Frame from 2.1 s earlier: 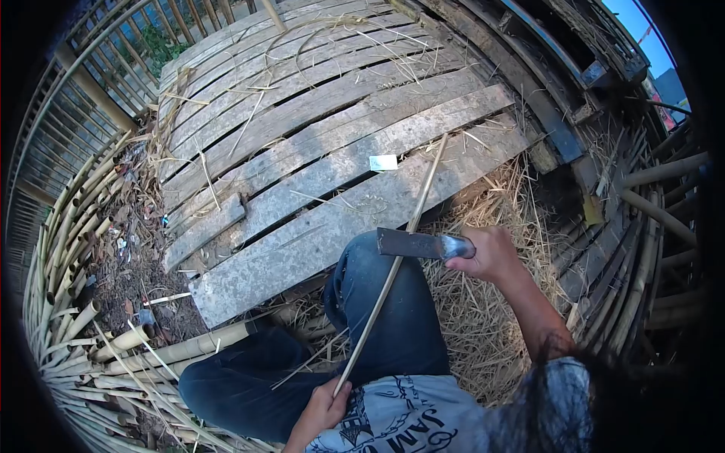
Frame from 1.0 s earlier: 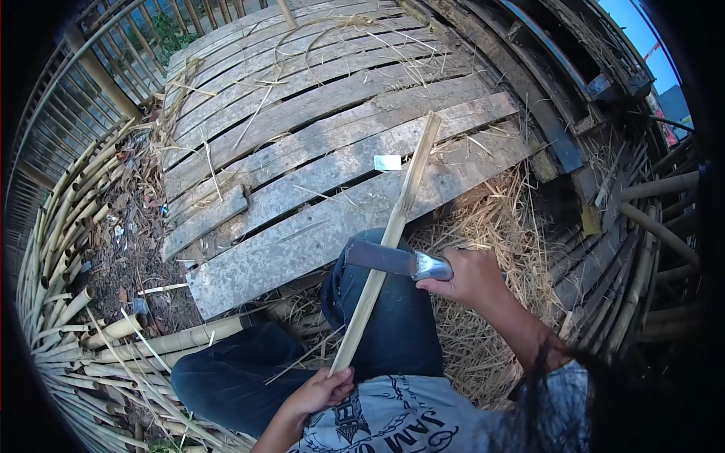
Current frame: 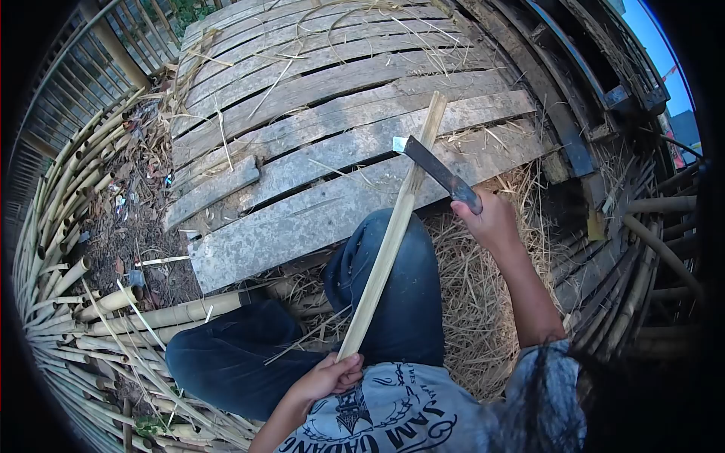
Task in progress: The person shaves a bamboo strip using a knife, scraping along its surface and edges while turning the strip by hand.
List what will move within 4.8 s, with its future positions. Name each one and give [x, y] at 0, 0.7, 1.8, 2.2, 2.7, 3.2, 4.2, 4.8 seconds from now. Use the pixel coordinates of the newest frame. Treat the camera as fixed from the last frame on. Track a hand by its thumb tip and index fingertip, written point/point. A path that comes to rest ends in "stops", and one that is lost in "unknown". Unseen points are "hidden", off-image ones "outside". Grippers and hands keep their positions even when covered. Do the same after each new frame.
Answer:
long flat bamboo strip: [399, 222] [399, 219] [422, 185] [422, 183] [410, 188] [414, 195] [401, 181] [402, 177]
broad-bladed knife with metal handle: [442, 174] [402, 253] [495, 217] [401, 252] [420, 196] [421, 208] [490, 211] [405, 244]
left hand: [357, 354]/[348, 372] [358, 352]/[349, 371] [378, 310]/[383, 333] [390, 294]/[389, 317] [392, 304]/[395, 320] [389, 304]/[391, 318] [379, 301]/[380, 315] [385, 290]/[388, 300]
right hand: [440, 219]/[467, 220] [430, 259]/[459, 237] [471, 234]/[477, 237] [421, 279]/[452, 266] [434, 228]/[459, 225] [435, 236]/[465, 226] [494, 223]/[488, 245] [424, 259]/[452, 235]

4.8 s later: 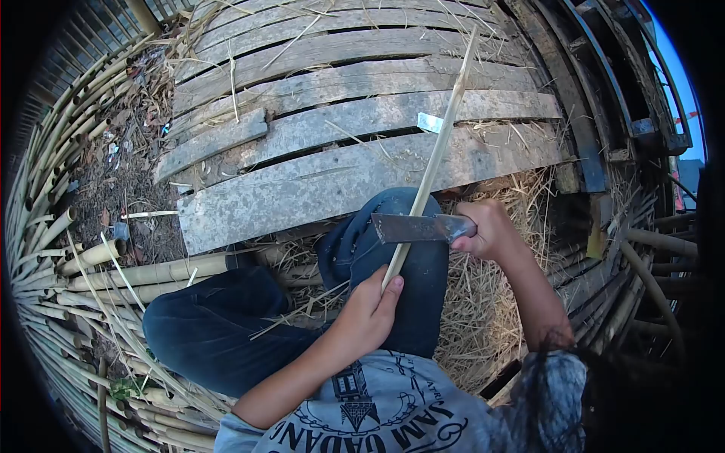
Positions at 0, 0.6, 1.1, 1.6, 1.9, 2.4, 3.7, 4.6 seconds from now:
long flat bamboo strip: [436, 156] [446, 211] [454, 163] [449, 165] [462, 176] [476, 183] [453, 180] [389, 156]
broad-bladed knife with metal handle: [425, 229] [510, 122] [426, 232] [441, 218] [517, 145] [476, 261] [428, 237] [541, 203]
left hand: [400, 278]/[400, 288] [396, 307]/[392, 315] [407, 289]/[406, 301] [401, 291]/[394, 293] [396, 310]/[388, 312] [406, 302]/[404, 322] [406, 302]/[402, 320] [376, 307]/[377, 322]
right hand: [446, 249]/[473, 228] [503, 152]/[517, 171] [448, 262]/[471, 250] [457, 244]/[476, 206] [509, 186]/[516, 194] [481, 281]/[470, 292] [448, 267]/[476, 253] [538, 209]/[540, 235]

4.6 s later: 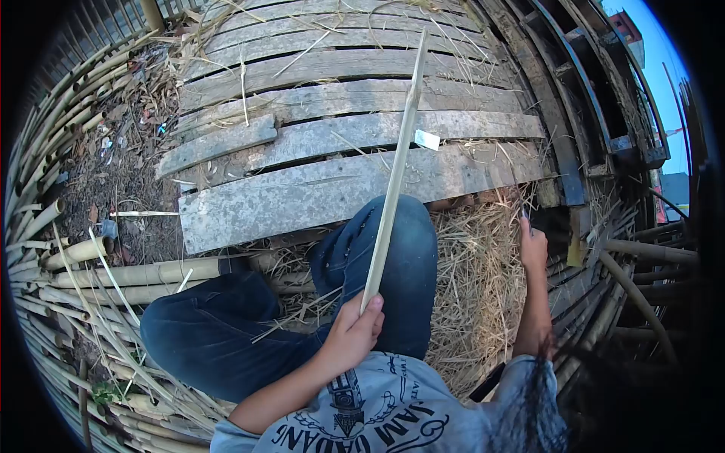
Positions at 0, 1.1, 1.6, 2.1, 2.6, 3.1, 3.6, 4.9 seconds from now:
long flat bamboo strip: [399, 165] [454, 196] [451, 195] [446, 221] [458, 201] [448, 205] [467, 176] [390, 248]
broad-bladed knife with metal handle: [524, 213] [431, 243] [435, 239] [527, 177] [436, 241] [498, 207] [435, 237] [434, 226]
left hand: [385, 301]/[385, 315] [389, 300]/[376, 301] [391, 306]/[377, 308] [375, 329]/[361, 327] [384, 316]/[373, 314] [374, 316]/[363, 323] [398, 294]/[385, 318] [312, 365]/[300, 384]
right hand: [522, 218]/[524, 242] [444, 271]/[463, 268] [450, 262]/[468, 239] [519, 195]/[519, 218] [459, 265]/[473, 263] [500, 228]/[485, 246] [444, 265]/[447, 273] [436, 258]/[440, 268]

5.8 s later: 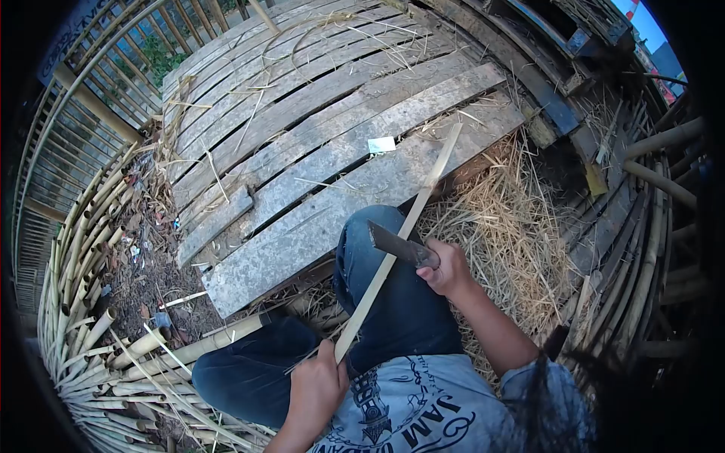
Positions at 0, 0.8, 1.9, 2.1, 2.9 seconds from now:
long flat bamboo strip: [400, 240] [403, 216] [377, 272] [374, 274] [350, 279]
broad-bladed knife with metal handle: [404, 249] [399, 263] [395, 265] [394, 266] [414, 258]
left hand: [341, 361]/[330, 358] [349, 332]/[335, 328] [332, 398]/[323, 393] [331, 397]/[321, 393] [324, 400]/[317, 399]
right hand: [420, 269]/[435, 261] [408, 292]/[434, 277] [397, 296]/[428, 278] [397, 297]/[428, 279] [411, 286]/[429, 273]

